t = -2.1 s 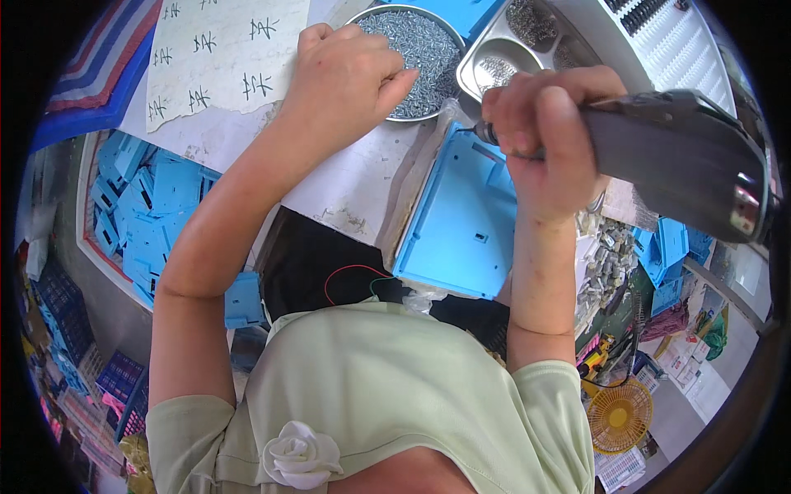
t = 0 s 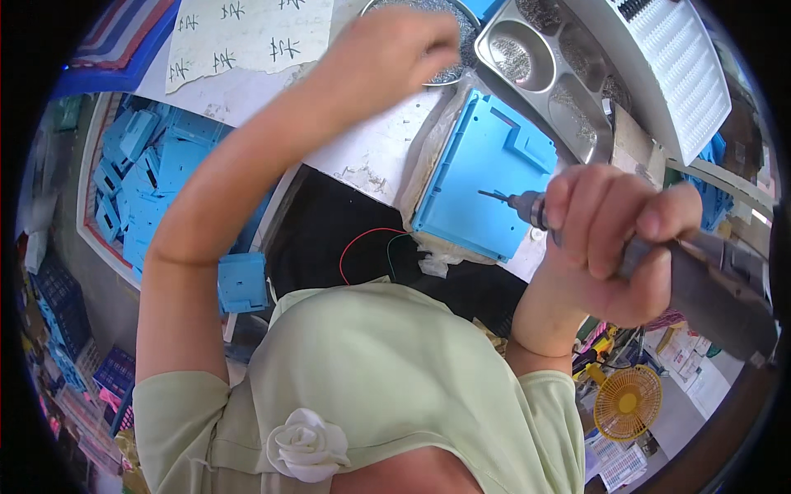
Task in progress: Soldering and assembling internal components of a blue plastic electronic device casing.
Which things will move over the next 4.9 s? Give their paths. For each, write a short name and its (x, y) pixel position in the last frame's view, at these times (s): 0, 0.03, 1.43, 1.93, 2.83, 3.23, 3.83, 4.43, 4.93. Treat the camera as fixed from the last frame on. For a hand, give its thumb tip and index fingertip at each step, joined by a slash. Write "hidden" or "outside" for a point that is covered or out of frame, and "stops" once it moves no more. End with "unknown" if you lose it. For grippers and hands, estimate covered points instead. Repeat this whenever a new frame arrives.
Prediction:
gray electric screwdriver: (667, 272) (668, 275) (652, 346) (658, 250) (682, 331) (694, 232) (708, 268) (718, 265) (719, 101)
closed blue plastic casing: (483, 175) (483, 175) (508, 183) (495, 181) (483, 157) (133, 213) hidden hidden hidden
left hand: (438, 66)/(442, 54) (445, 90)/(451, 78) (462, 189)/(499, 184) (468, 191)/(505, 185) (442, 123)/(447, 90) (130, 237)/(130, 239) unknown
right hand: (658, 273)/(648, 222) (658, 281)/(651, 232) (609, 347)/(621, 288) (636, 216)/(631, 201) (679, 325)/(691, 286) (689, 225)/(686, 192) (682, 242)/(682, 228) (700, 257)/(714, 257) (536, 151)/(478, 115)

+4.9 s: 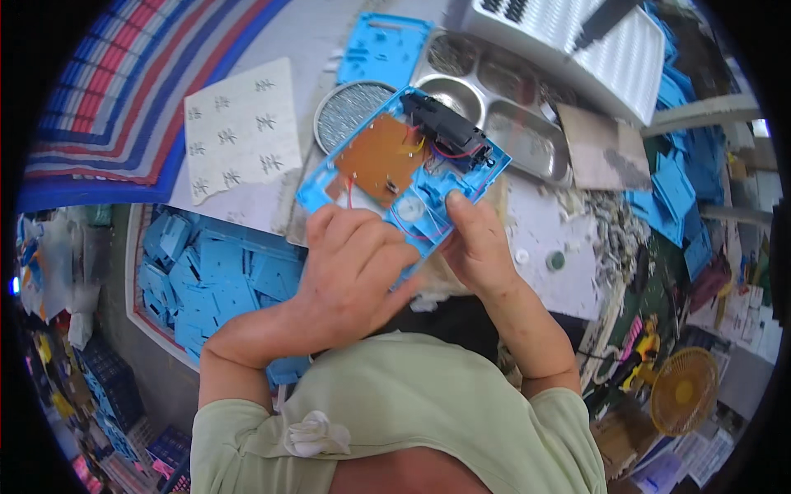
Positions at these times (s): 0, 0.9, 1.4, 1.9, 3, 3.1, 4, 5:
open blue casing with circuit board: (404, 175) (451, 220) (447, 221) (449, 223) (449, 215) (446, 219) (443, 230) (444, 218)
left hand: (406, 277)/(402, 252) (470, 271)/(466, 251) (470, 256)/(471, 243) (478, 255)/(480, 246) (388, 280)/(390, 270) (388, 281)/(389, 271) (386, 289)/(390, 277) (385, 282)/(391, 268)
right hand: (457, 188)/(415, 177) (494, 209)/(505, 223) (493, 186)/(507, 191) (538, 245)/(533, 248) (408, 292)/(414, 272) (428, 283)/(435, 261) outside (471, 266)/(474, 257)

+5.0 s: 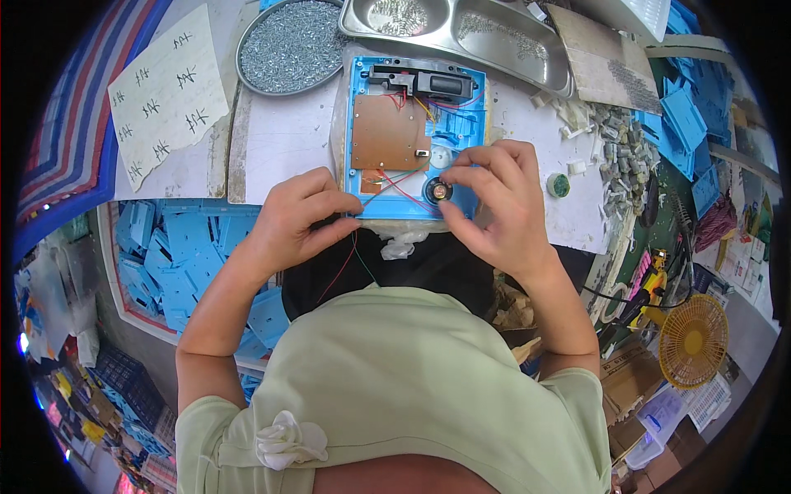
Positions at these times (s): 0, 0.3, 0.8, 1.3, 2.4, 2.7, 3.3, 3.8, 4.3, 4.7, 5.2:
white plastic plunger: hidden hidden (552, 141) (576, 129) (527, 244) (544, 229) (462, 155) (447, 156) (458, 158) stops
small metal spring: hidden hidden hidden hidden (481, 254) (501, 230) hidden hidden hidden hidden hidden
small silver motor: hidden hidden hidden hidden hidden hidden hidden hidden hidden (597, 144) (605, 169)
left hand: (350, 226)/(354, 208) (342, 232)/(349, 212) (478, 32)/(474, 24) (511, 48)/(509, 43) (448, 164)/(453, 149) (454, 155)/(450, 150) (420, 149)/(426, 133) (417, 149)/(426, 138) (418, 155)/(426, 146) (520, 161)/(540, 135) (596, 163)/(587, 158)
right hand: (454, 195)/(456, 184) (495, 172)/(497, 154) (550, 151)/(551, 141) (561, 154)/(577, 136) (515, 270)/(519, 229) (531, 249)/(538, 209) (482, 193)/(477, 155) (458, 183)/(463, 157) (595, 147)/(598, 133) (593, 155)/(598, 147) (586, 172)/(610, 150)

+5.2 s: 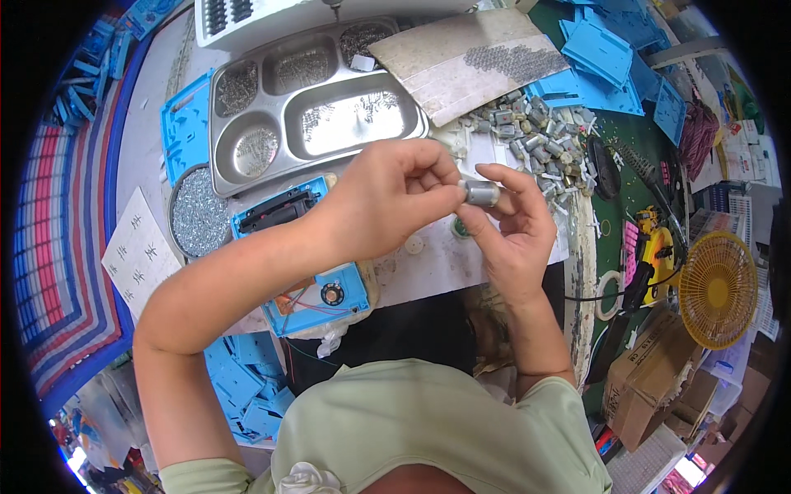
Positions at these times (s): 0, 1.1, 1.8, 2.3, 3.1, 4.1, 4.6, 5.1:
small silver motor: (481, 194) (489, 219) (454, 231) (367, 293) (352, 316) (336, 231) (327, 229) (327, 229)
left hand: (459, 197)/(452, 196) (483, 76)/(480, 67) (364, 310)/(364, 293) (357, 312)/(347, 286) (342, 318)/(330, 311) (296, 274)/(295, 263) (293, 287)/(289, 270) (264, 264)/(262, 255)
right hand: (461, 209)/(481, 167) (494, 236)/(487, 203) (449, 258)/(434, 213) (377, 307)/(353, 268) (364, 317)/(351, 307) (352, 234)/(347, 209) (341, 222)/(329, 209) (297, 236)/(288, 230)

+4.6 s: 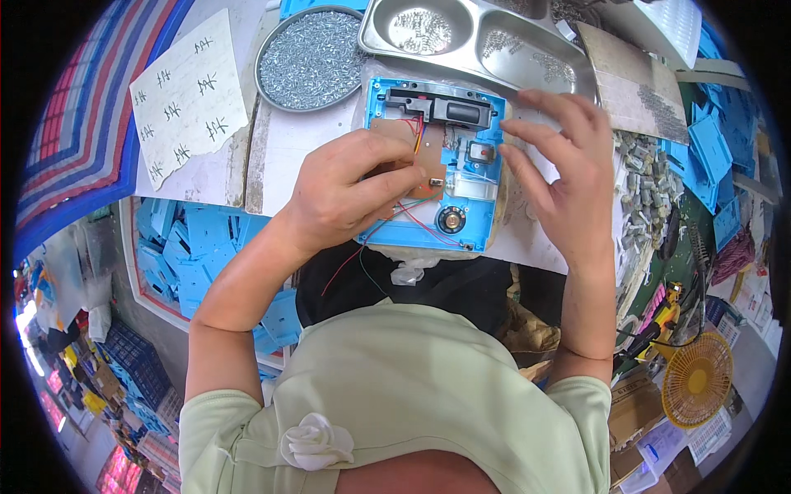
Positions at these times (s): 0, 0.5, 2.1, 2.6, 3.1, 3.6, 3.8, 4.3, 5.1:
black-handled soldering iron: hidden hidden hidden hidden hidden (702, 292) (702, 292) (688, 327) (539, 251)
left hand: (401, 191)/(423, 171) (390, 149)/(396, 137) (419, 145)/(417, 131) (398, 134)/(394, 122) (454, 156)/(470, 129) (462, 156)/(469, 150) (462, 161)/(469, 152) (457, 163)/(461, 154) unknown
right hand: (503, 154)/(505, 136) (442, 140)/(445, 129) (453, 146)/(445, 122) (463, 151)/(464, 141) (478, 150)/(484, 142) (672, 270)/(679, 268) (696, 301)/(693, 295) (682, 351)/(684, 336) (523, 252)/(548, 241)

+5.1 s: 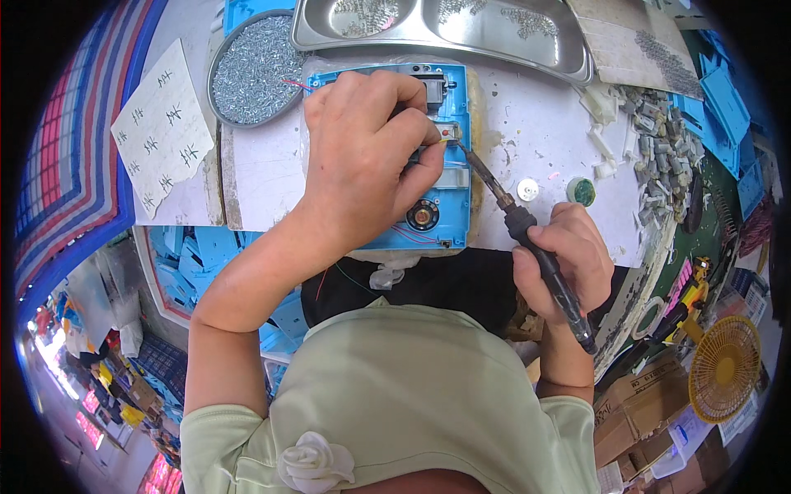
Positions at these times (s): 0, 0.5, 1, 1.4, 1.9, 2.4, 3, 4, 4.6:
black-handled soldering iron: (529, 241) (528, 240) (528, 245) (533, 246) (544, 237) (531, 227) (528, 222) (535, 224) (561, 214)
right hand: (511, 243)/(536, 229) (510, 245)/(533, 230) (509, 249)/(531, 237) (515, 250)/(538, 240) (524, 242)/(549, 231) (514, 230)/(538, 218) (511, 224)/(532, 213) (519, 225)/(544, 212) (533, 218)/(567, 203)

